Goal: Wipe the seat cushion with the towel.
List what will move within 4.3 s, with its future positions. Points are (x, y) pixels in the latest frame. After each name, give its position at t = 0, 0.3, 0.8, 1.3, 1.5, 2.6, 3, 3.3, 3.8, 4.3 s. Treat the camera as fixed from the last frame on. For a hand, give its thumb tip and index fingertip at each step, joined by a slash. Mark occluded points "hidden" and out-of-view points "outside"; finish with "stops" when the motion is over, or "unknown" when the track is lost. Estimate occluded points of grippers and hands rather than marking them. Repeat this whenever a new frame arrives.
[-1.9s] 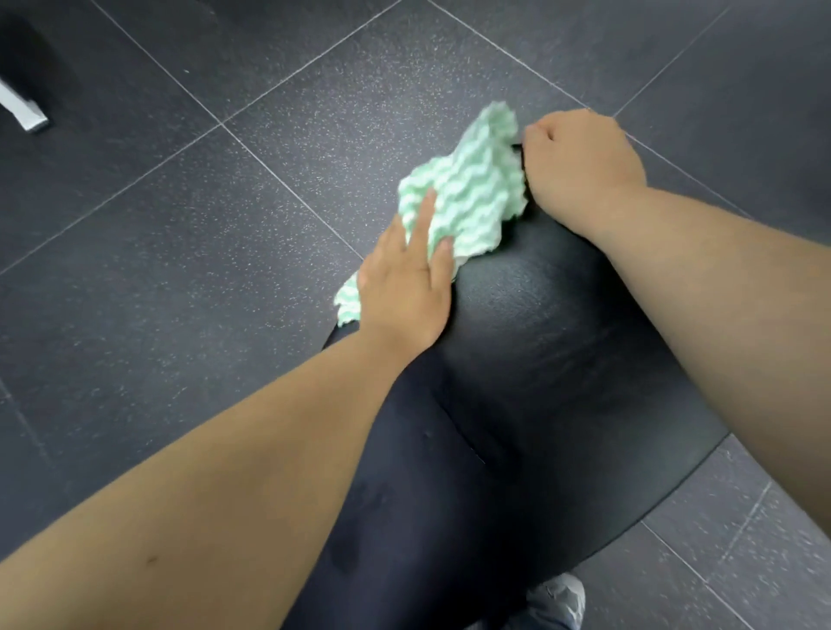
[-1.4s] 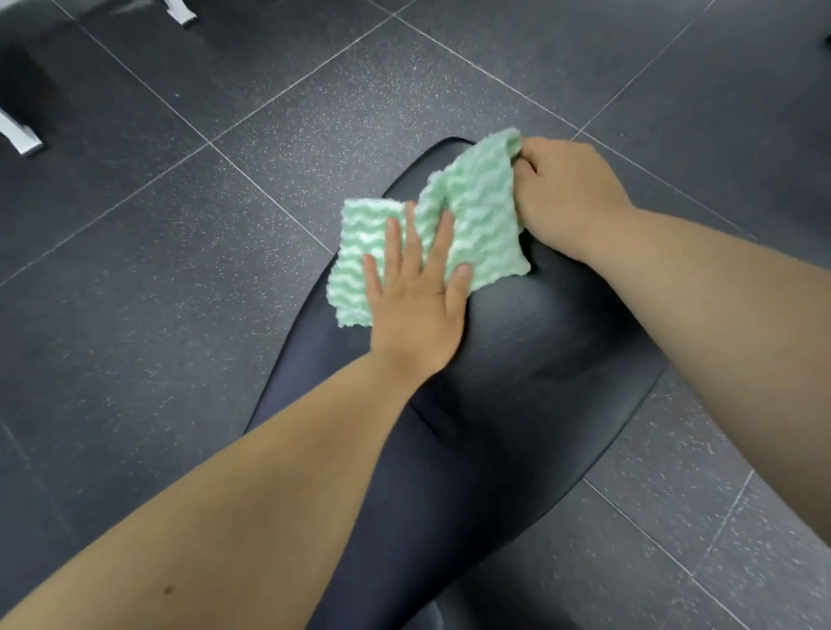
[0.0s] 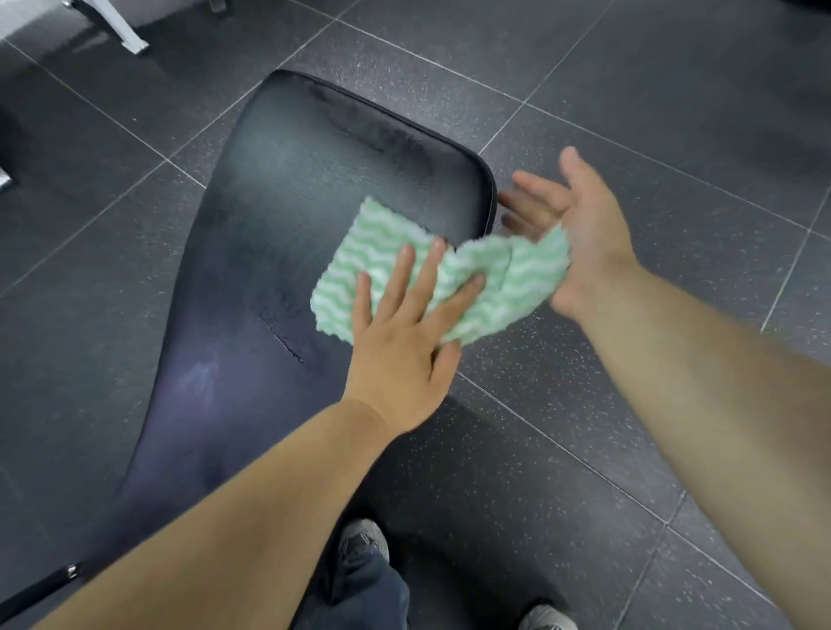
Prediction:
green and white striped towel: (435, 275) (435, 276) (333, 321) (224, 322) (204, 333) (188, 435) (196, 359) (242, 375) (305, 517) (258, 558)
left hand: (450, 323)/(469, 265) (472, 298)/(472, 231) (348, 336)/(322, 286) (177, 298)/(186, 271) (174, 357)/(181, 334) (126, 454)/(136, 414) (104, 455)/(133, 428) (127, 479)/(149, 448) (211, 548)/(206, 501) (173, 578)/(180, 530)
right hand: (540, 161)/(495, 185) (510, 230)/(509, 241) (365, 255)/(337, 225) (269, 319)/(279, 317) (229, 354)/(222, 320) (176, 436)/(148, 414) (183, 385)/(148, 354) (224, 366)/(186, 346) (292, 496)/(250, 492) (247, 566)/(214, 537)

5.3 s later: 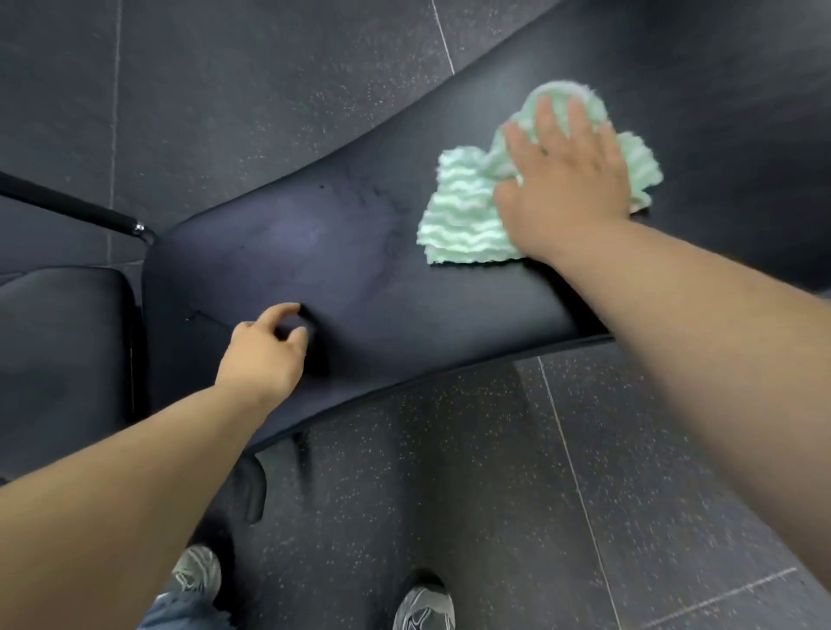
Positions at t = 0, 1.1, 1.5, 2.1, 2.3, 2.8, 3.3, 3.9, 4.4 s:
green and white striped towel: (532, 182) (266, 257) (248, 215) (283, 199) (298, 172) (286, 182) (316, 180) (231, 268) (168, 260)
left hand: (294, 330)/(297, 307) (221, 212)/(217, 185) (281, 193)/(273, 169) (305, 168)/(325, 161) (319, 154)/(341, 134) (308, 168)/(323, 154) (330, 199)/(342, 149) (264, 266)/(255, 215) (195, 253)/(178, 240)
right hand: (515, 179)/(515, 122) (274, 205)/(258, 179) (401, 100)/(412, 107) (399, 105)/(393, 101) (398, 106)/(390, 101) (372, 96)/(381, 128) (378, 90)/(379, 120) (312, 135)/(329, 169) (283, 162)/(303, 181)

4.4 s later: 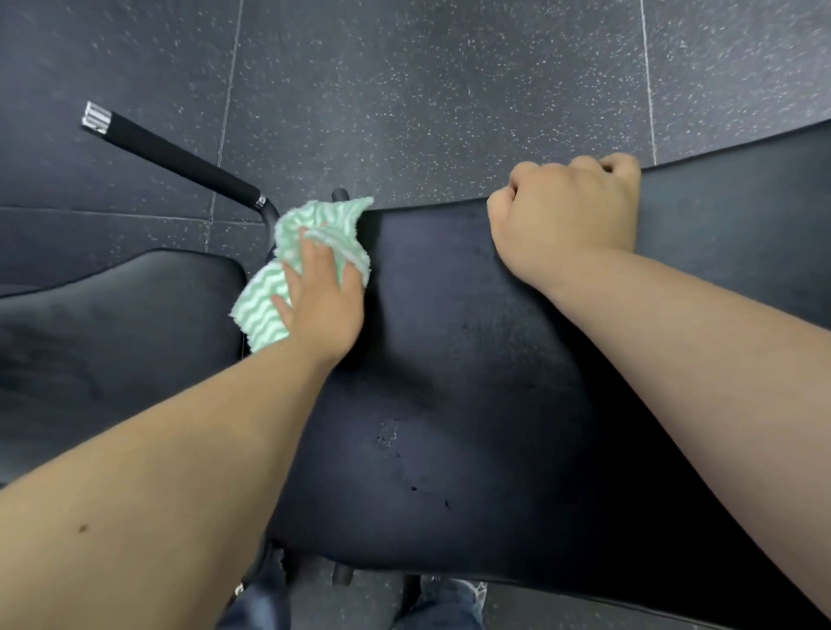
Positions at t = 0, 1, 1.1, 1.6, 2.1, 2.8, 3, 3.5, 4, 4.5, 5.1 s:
green and white striped towel: (305, 270) (286, 285) (313, 304) (547, 189) (361, 208) (317, 214) (294, 271) (290, 358) (269, 314) (339, 514) (642, 455)
left hand: (341, 269)/(318, 241) (302, 307)/(298, 262) (352, 323)/(362, 265) (556, 167)/(564, 203) (371, 197)/(367, 228) (320, 217)/(325, 241) (321, 276)/(316, 259) (309, 346)/(311, 331) (276, 328)/(262, 298) (400, 549)/(427, 492) (711, 518)/(726, 424)
right hand: (514, 179)/(524, 207) (408, 183)/(429, 218) (423, 177)/(435, 198) (687, 125)/(687, 139) (492, 170)/(493, 191) (417, 180)/(430, 203) (402, 200)/(419, 217) (360, 239)/(364, 214) (356, 239)/(362, 214) (378, 307)/(387, 297) (746, 273)/(713, 203)

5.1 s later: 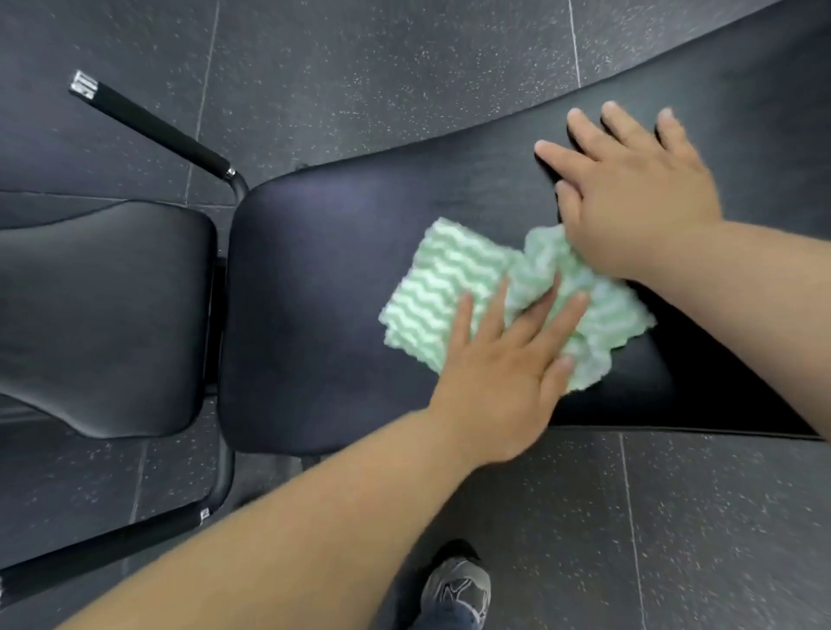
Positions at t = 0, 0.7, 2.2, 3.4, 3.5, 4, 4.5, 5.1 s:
green and white striped towel: (513, 305) (634, 186) (315, 317) (325, 414) (444, 411) (360, 441) (260, 486) (282, 465)
left hand: (556, 338)/(568, 276) (707, 213)/(709, 146) (359, 323)/(362, 274) (398, 432)/(382, 373) (492, 456)/(507, 387) (352, 461)/(358, 425) (224, 514)/(255, 472) (213, 434)/(228, 435)
right hand: (578, 171)/(560, 128) outside (423, 249)/(411, 210) (477, 254)/(456, 232) (496, 242)/(470, 222) (399, 427)/(405, 435) (248, 511)/(260, 481) (283, 466)/(296, 458)

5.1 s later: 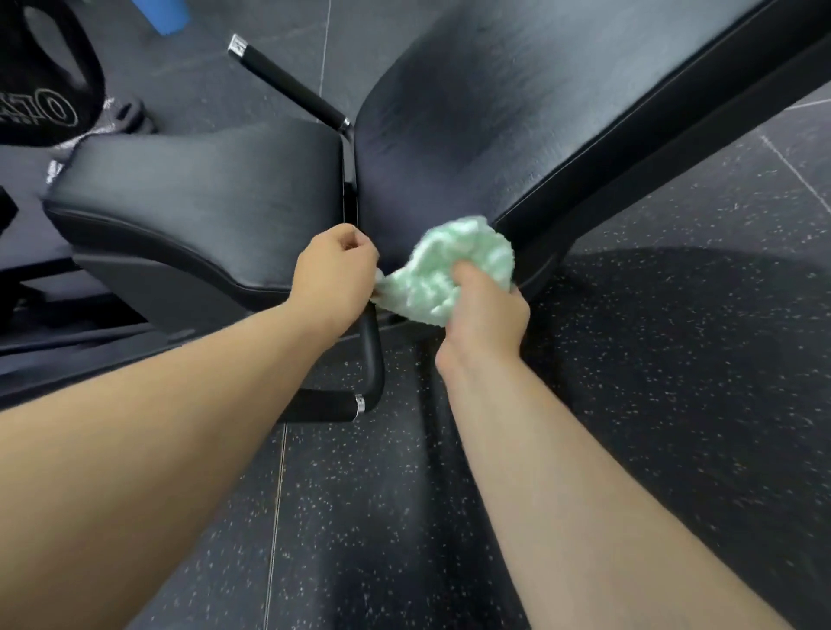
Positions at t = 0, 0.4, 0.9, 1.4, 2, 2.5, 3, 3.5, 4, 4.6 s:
green and white striped towel: (448, 270) (420, 285) (503, 248) (620, 124) outside outside outside outside outside hidden
left hand: (362, 259)/(379, 262) (365, 246)/(403, 228) (429, 190)/(473, 171) (484, 154)/(532, 127) (537, 82)/(595, 67) (556, 69)/(612, 56) outside outside outside unknown
right hand: (450, 268)/(465, 258) (441, 271)/(429, 265) (481, 239)/(479, 223) (640, 117)/(662, 99) (796, 17)/outside (821, 0)/outside outside outside outside unknown

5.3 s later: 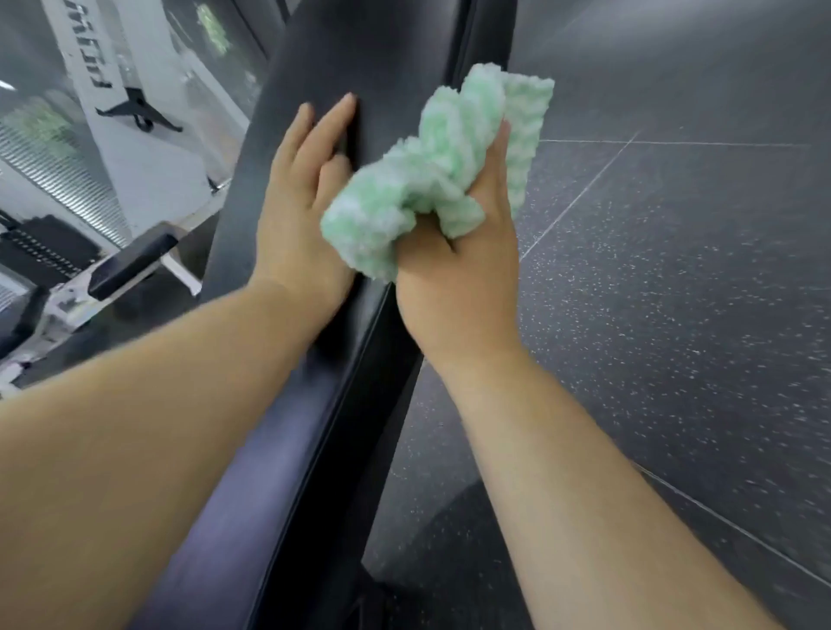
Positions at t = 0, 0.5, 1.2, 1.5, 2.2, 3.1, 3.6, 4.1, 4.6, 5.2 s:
green and white striped towel: (441, 169) outside outside outside (278, 36) (277, 29) (306, 26) (272, 82) (225, 147) (203, 241)
left hand: (344, 164)/(351, 97) (338, 160)/(345, 118) (286, 35)/(273, 28) (289, 50)/(277, 40) (278, 101)/(249, 123) (259, 12)/(263, 21) (303, 18)/(275, 37) (265, 49)/(249, 91) (241, 129)/(220, 168) (209, 260)/(196, 304)
right hand: (400, 172)/(478, 84) outside outside outside (284, 23)/(296, 38) (262, 15)/(258, 69) (309, 75)/(300, 86) (277, 90)/(271, 95) (219, 133)/(233, 154) (228, 233)/(237, 242)

